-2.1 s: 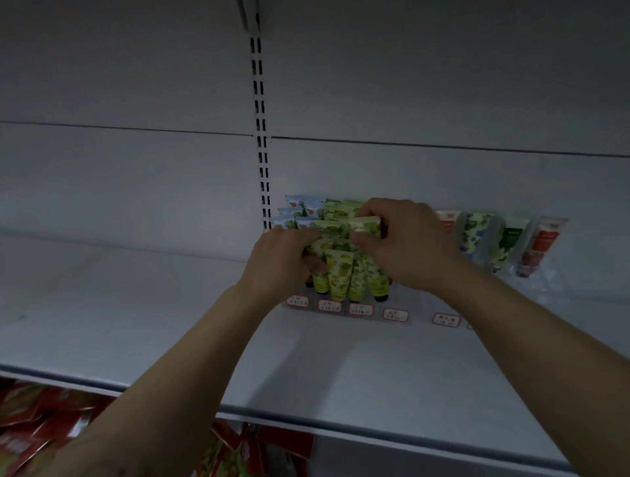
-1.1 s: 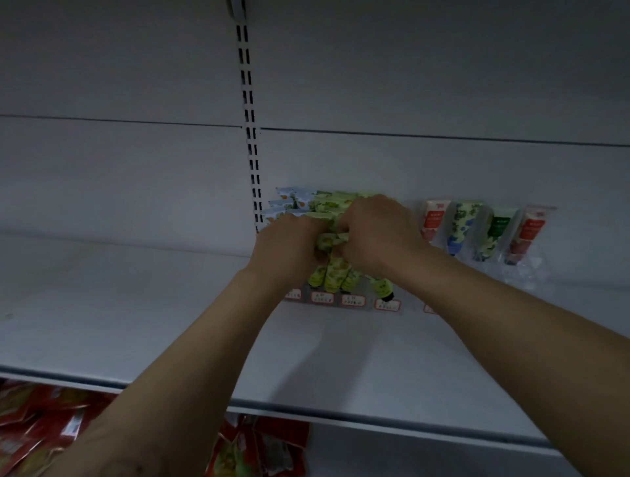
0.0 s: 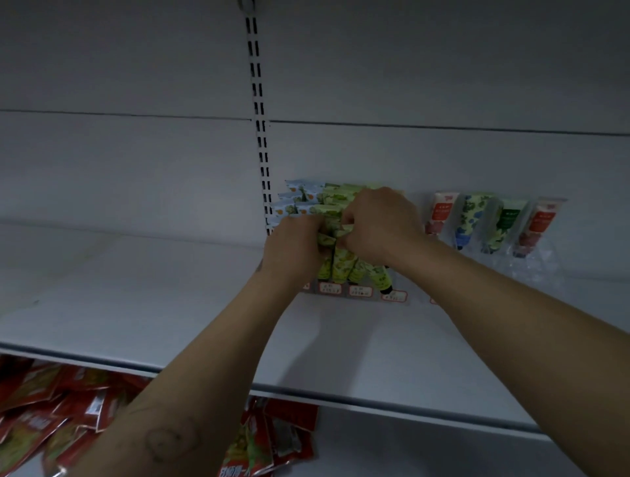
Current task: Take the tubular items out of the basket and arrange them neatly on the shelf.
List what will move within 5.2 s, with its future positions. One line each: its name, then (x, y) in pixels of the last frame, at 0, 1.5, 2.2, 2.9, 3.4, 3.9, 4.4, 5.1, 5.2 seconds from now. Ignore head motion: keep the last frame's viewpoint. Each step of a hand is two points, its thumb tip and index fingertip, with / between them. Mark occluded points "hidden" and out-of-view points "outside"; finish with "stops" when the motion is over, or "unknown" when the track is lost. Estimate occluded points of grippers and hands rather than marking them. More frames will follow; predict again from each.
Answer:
green leaf-patterned tube with black cap: (378, 274) (374, 263) (477, 299) (419, 191) (430, 199) (423, 174) (418, 149) (409, 150) (411, 153)
left hand: (324, 243)/(321, 240) (320, 229)/(325, 212) (379, 289)/(368, 269) (402, 237)/(368, 210) (380, 225)/(377, 206) (399, 231)/(380, 175) (384, 188)/(377, 182) (379, 192)/(362, 191) (375, 192)/(359, 194)
right hand: (342, 233)/(347, 227) (359, 235)/(361, 221) (470, 276)/(460, 249) (412, 164)/(417, 149) (427, 169)/(430, 158) (419, 145)/(424, 133) (415, 117)/(420, 109) (401, 127)/(401, 121) (404, 133)/(404, 125)

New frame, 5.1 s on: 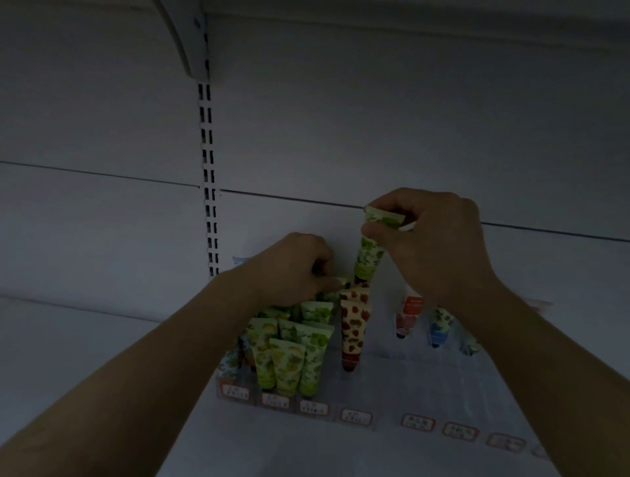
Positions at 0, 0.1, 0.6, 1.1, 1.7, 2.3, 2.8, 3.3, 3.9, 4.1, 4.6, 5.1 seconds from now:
green leaf-patterned tube with black cap: (373, 245) (376, 248) (378, 264) (461, 296) (447, 404) outside outside outside outside outside outside outside
left hand: (342, 281)/(322, 278) (337, 280)/(317, 282) (330, 274)/(316, 279) (311, 280)/(319, 257) (311, 373)/(323, 329) outside outside outside outside outside outside outside
right hand: (364, 218)/(364, 211) (367, 224)/(368, 216) (368, 240)/(367, 230) (441, 255)/(443, 240) (424, 343)/(426, 323) outside outside outside outside outside outside outside

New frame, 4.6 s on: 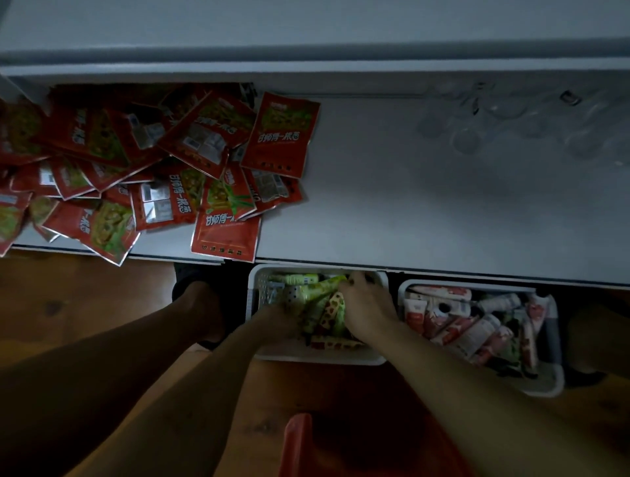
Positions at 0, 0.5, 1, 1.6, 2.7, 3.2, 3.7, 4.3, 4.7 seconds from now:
cream tube with red-brown spots: (331, 311) (288, 312) (309, 300) (296, 301) hidden hidden hidden hidden hidden
cream tube with red-brown spots: (335, 343) (335, 343) (335, 343) (323, 340) hidden hidden hidden hidden outside
left hand: (296, 317)/(293, 320) (274, 299)/(276, 321) (304, 318)/(302, 295) (293, 317)/(291, 297) unknown
right hand: (359, 308)/(343, 293) (315, 315)/(311, 299) (333, 293)/(327, 290) (343, 339)/(342, 340) unknown

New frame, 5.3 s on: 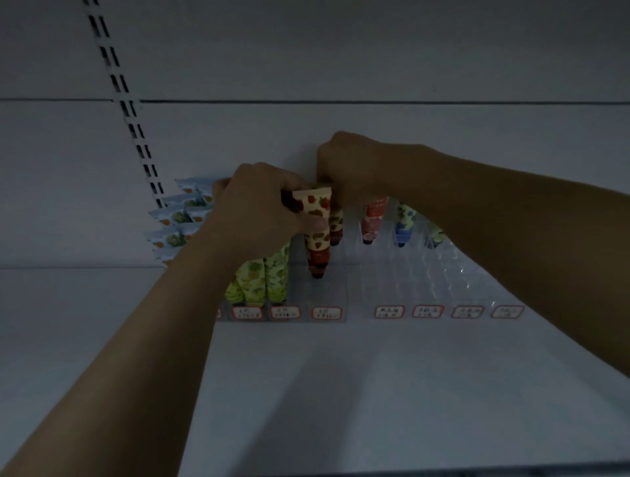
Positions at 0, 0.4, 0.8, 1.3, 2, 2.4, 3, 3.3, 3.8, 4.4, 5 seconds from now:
cream tube with red-brown spots: (316, 227) (320, 219) (326, 210) (339, 218) (336, 218) (338, 222) stops
cream tube with red-brown spots: (337, 218) (337, 224) hidden hidden hidden hidden hidden (333, 190) stops
left hand: (332, 217)/(319, 199) (334, 210)/(313, 204) (328, 198)/(311, 187) (314, 204)/(310, 190) (310, 206)/(304, 181) (304, 197)/(302, 186) (297, 200)/(299, 189) (303, 215)/(306, 194) (325, 403)/(314, 341) outside outside
right hand: (326, 195)/(345, 188) (330, 200)/(349, 198) (319, 218)/(303, 171) (332, 210)/(347, 205) (344, 202)/(346, 211) (347, 208)/(338, 208) (338, 211)/(346, 213) (336, 221)/(341, 212) (355, 404)/(363, 328) outside outside

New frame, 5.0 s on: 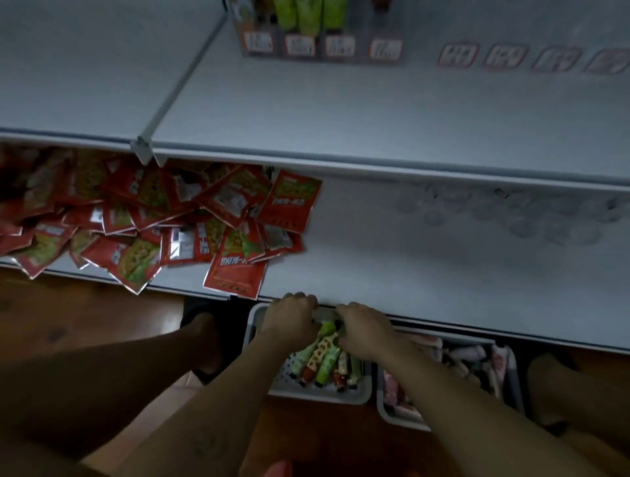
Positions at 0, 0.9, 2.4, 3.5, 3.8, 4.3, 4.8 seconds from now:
green leaf-patterned tube with black cap: (328, 364) hidden (314, 290) outside outside outside outside
yellow-green fruit-patterned tube: (326, 329) hidden (291, 280) outside outside outside outside
left hand: (321, 321)/(315, 305) (308, 347)/(302, 327) (297, 270)/(292, 264) outside outside outside outside
right hand: (338, 335)/(334, 318) (323, 366)/(318, 348) (318, 266)/(316, 276) outside outside outside outside

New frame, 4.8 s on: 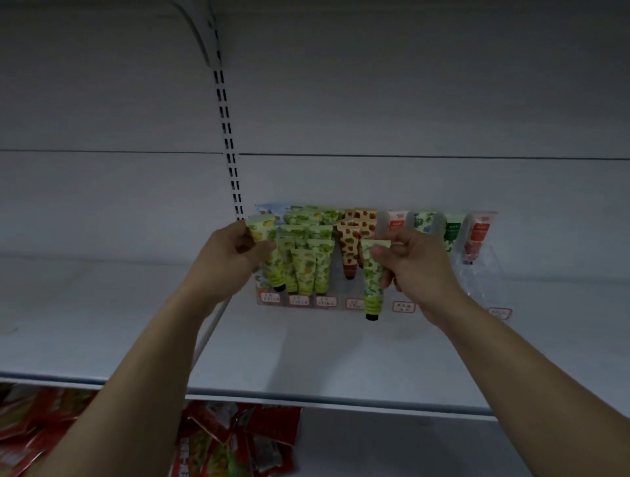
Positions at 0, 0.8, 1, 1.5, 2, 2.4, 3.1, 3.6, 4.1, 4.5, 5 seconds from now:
green leaf-patterned tube with black cap: (374, 278) (356, 232) (367, 199) (350, 183) (356, 187) (348, 196) (348, 202) (349, 204) (349, 203) (347, 206) (352, 207)
yellow-green fruit-patterned tube: (269, 253) (284, 238) (287, 206) (311, 188) (307, 188) (303, 178) (319, 171) (332, 175) (334, 198) (333, 202) (329, 201)
left hand: (272, 240)/(272, 238) (291, 212)/(282, 227) (294, 183)/(291, 193) (313, 165)/(314, 169) (305, 167)/(305, 175) (306, 167)/(311, 165) (331, 174)/(322, 169) (346, 184)/(334, 181) (336, 214)/(331, 207) (332, 214)/(329, 207) (323, 204)/(320, 197)
right hand: (371, 244)/(371, 240) (364, 199)/(367, 208) (368, 163)/(371, 172) (349, 154)/(353, 161) (355, 184)/(359, 178) (347, 198)/(350, 193) (345, 202)/(340, 195) (347, 203)/(344, 195) (340, 205)/(333, 193) (338, 211)/(328, 189) (345, 213)/(338, 204)

